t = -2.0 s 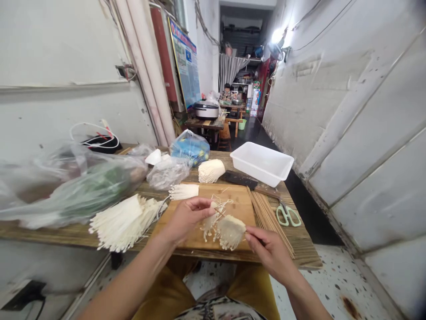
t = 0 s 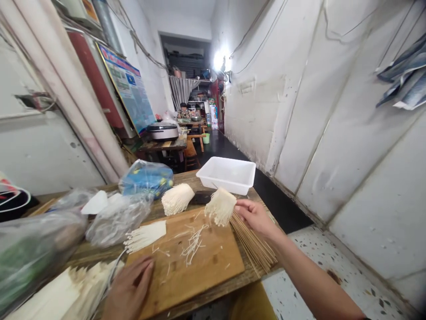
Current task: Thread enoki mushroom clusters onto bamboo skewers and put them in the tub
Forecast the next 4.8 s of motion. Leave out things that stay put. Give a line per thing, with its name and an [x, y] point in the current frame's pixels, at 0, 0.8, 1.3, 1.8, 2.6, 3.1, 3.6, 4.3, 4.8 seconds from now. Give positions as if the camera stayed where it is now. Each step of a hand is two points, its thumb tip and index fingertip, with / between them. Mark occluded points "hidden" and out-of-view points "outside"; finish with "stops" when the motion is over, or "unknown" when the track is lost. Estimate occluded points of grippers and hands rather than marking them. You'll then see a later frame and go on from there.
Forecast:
skewered enoki mushroom cluster: [222, 205] [219, 165] [218, 174] stops
enoki mushroom cluster: [146, 236] [146, 236] [146, 236] [146, 236] [146, 236] [153, 230] [159, 224] [158, 223] [139, 220]
right hand: [235, 207]/[230, 206] [224, 162]/[225, 161] [223, 174]/[224, 173] [227, 173]/[227, 171] [248, 225]/[251, 230] [252, 228]/[254, 232] [248, 240]/[249, 247] [246, 244]/[244, 245] [237, 247]/[236, 250]

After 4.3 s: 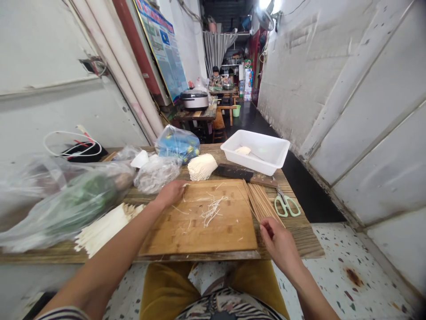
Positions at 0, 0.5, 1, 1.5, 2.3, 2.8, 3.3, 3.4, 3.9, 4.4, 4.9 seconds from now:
enoki mushroom cluster: [182, 186] [166, 181] [173, 213] [174, 235] [178, 239] stops
bamboo skewer: hidden [243, 219] [235, 211] [240, 219] [245, 223] [245, 222] [245, 222] [246, 222] [245, 220] [242, 218] [241, 216]
left hand: [186, 188]/[191, 185] [158, 172]/[168, 168] [181, 196]/[186, 192] [189, 213]/[196, 208] [193, 217]/[200, 215] [195, 218]/[202, 216] [197, 218]/[202, 216] [197, 218]/[202, 216] stops
right hand: [263, 226]/[260, 227] [252, 227]/[251, 229] [253, 222]/[238, 214] [256, 224]/[242, 218] [257, 226]/[242, 220] [259, 227]/[243, 222] [259, 227]/[242, 221] [258, 227]/[242, 221] [256, 224]/[242, 218] [251, 223]/[238, 221] [249, 220]/[238, 220]

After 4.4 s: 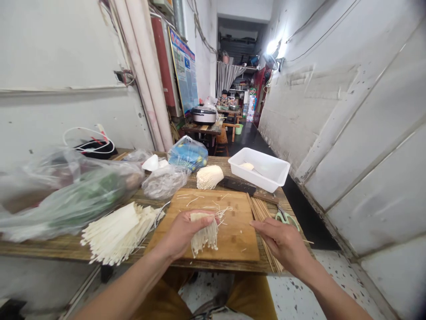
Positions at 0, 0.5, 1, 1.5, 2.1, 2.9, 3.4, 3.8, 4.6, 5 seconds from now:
enoki mushroom cluster: [204, 233] [205, 234] [206, 234] [207, 236] [212, 224] [216, 228] [220, 232] [222, 227] [223, 231] [225, 235]
left hand: [215, 218]/[216, 217] [216, 220]/[216, 217] [217, 221]/[217, 219] [220, 224]/[219, 220] [218, 220]/[221, 206] [218, 221]/[222, 219] [221, 226]/[226, 224] [220, 223]/[224, 208] [219, 223]/[223, 222] [223, 226]/[226, 223]
right hand: [261, 229]/[248, 228] [258, 227]/[247, 227] [256, 226]/[246, 227] [254, 227]/[243, 228] [255, 222]/[245, 221] [262, 226]/[250, 227] stops

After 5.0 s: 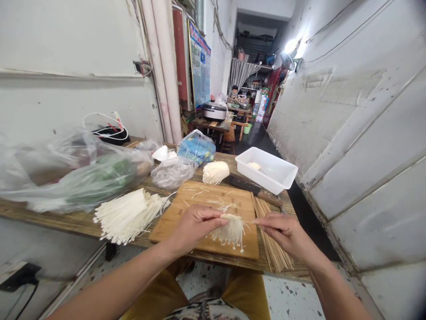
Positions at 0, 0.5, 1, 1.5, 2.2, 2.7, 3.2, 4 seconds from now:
enoki mushroom cluster: [229, 229] [229, 225] [231, 240] [223, 239] [225, 243] [242, 225] [242, 223] [249, 214]
bamboo skewer: [253, 222] [252, 227] [250, 245] [241, 237] [240, 238] [259, 229] [260, 227] [264, 219]
left hand: [228, 220]/[231, 218] [224, 223]/[233, 215] [225, 237]/[235, 237] [223, 231]/[227, 228] [230, 234]/[233, 232] [149, 225]/[151, 217] [145, 214]/[143, 206] [146, 215]/[145, 203]
right hand: [263, 225]/[251, 225] [262, 232]/[250, 229] [250, 252]/[239, 233] [240, 241]/[232, 233] [240, 241]/[232, 242] [257, 237]/[256, 225] [257, 234]/[257, 225] [262, 222]/[260, 218]

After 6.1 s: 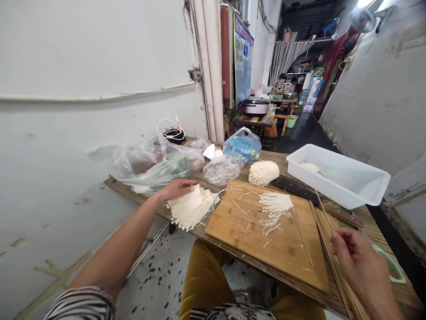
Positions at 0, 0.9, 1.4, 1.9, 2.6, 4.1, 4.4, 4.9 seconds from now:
enoki mushroom cluster: [192, 196] [182, 192] [163, 175] [222, 188] [267, 222] [255, 230] stops
bamboo skewer: [332, 228] [287, 247] hidden hidden hidden [313, 247] stops
left hand: [196, 189]/[197, 184] [183, 188]/[185, 189] [163, 165]/[165, 167] [222, 173]/[224, 172] [267, 207]/[269, 202] [259, 217]/[256, 210] [259, 218]/[256, 211] [260, 221]/[258, 211]
right hand: [329, 236]/[329, 234] [281, 243]/[281, 244] unknown

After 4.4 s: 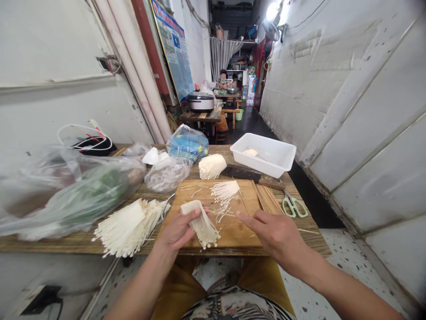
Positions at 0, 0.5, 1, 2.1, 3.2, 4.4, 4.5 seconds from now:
left hand: [201, 210]/[201, 204] [202, 213]/[203, 204] [201, 211]/[199, 207] [203, 213]/[202, 208] [206, 210]/[206, 206] [213, 214]/[213, 210] [214, 214]/[213, 209]

